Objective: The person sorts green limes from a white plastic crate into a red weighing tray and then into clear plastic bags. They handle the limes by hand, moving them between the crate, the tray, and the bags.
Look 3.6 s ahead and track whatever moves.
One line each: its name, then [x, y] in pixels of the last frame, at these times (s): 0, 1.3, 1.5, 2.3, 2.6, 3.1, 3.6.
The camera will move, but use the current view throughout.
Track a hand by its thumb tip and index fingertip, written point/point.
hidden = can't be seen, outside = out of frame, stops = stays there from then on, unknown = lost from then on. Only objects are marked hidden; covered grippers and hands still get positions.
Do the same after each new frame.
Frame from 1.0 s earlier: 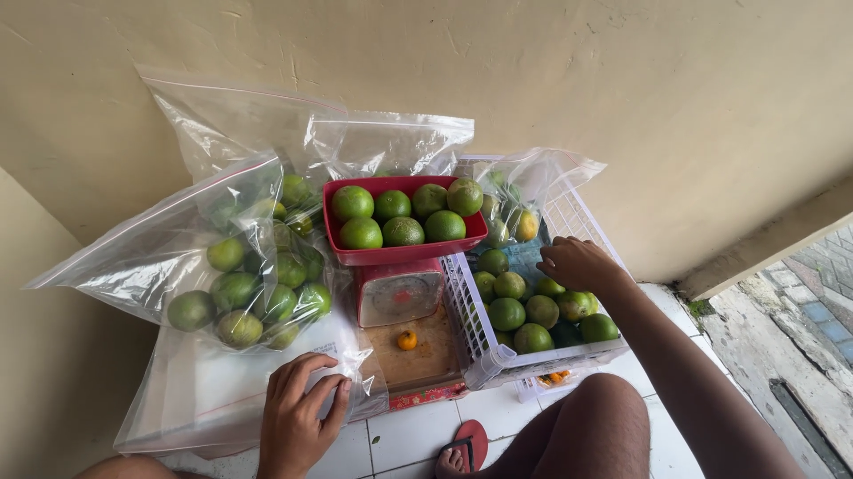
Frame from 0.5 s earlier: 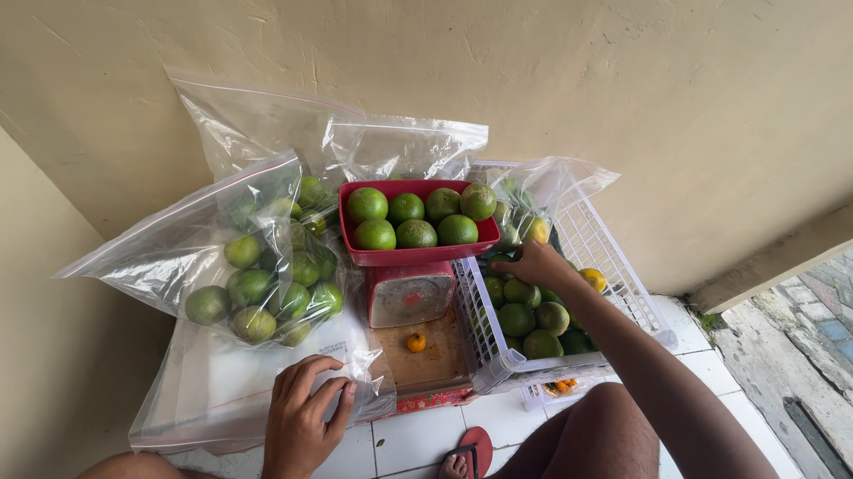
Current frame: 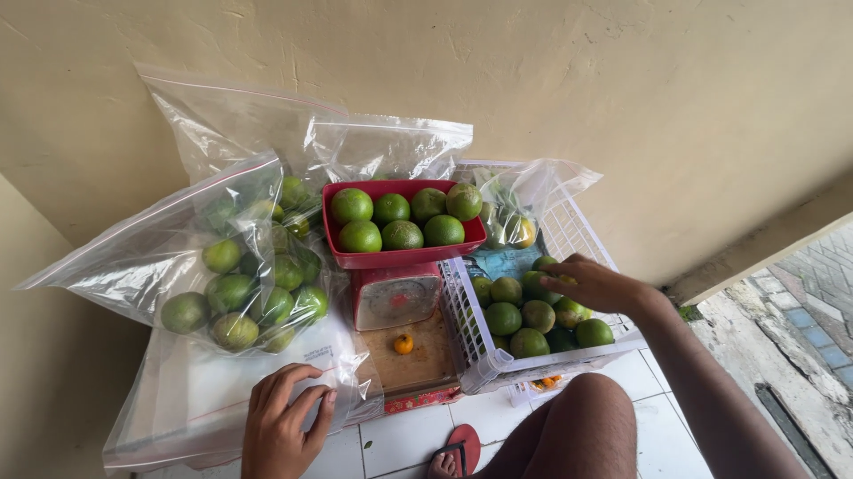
left hand: [331, 398]/[328, 397] [322, 400]/[320, 401] [321, 400]/[318, 399] [298, 396]/[295, 398] [296, 395]/[292, 397] [293, 389]/[291, 391] [310, 386]/[308, 384]
right hand: [547, 284]/[545, 269] [526, 223]/[527, 221] [493, 208]/[489, 198] [496, 266]/[482, 243] [508, 309]/[498, 294] [406, 358]/[368, 334] [162, 241]/[144, 186]

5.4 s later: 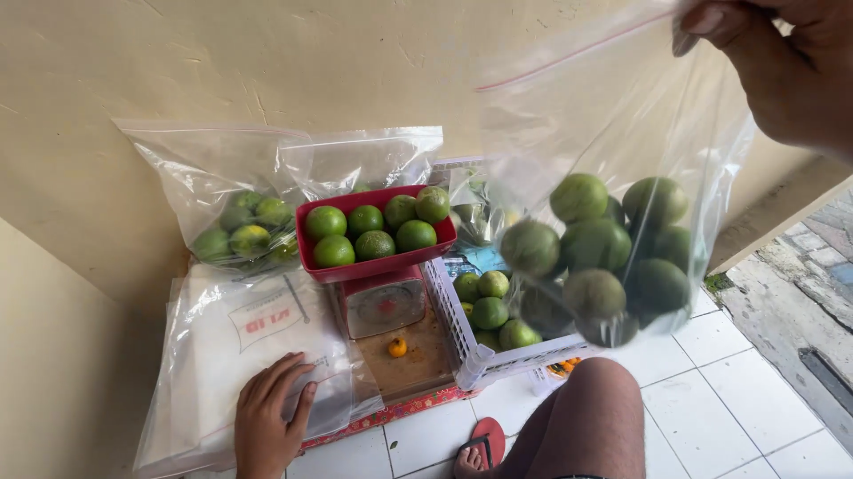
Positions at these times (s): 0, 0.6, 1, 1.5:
clear zip bag filled with green limes: [606, 206] [522, 191] [535, 199] [533, 207]
left hand: [313, 389]/[311, 370] [312, 382]/[308, 369] [314, 384]/[310, 369] [329, 380]/[321, 360]
right hand: [685, 10]/[678, 25] [565, 104]/[567, 117] [581, 124]/[580, 127] [569, 230]/[566, 211]

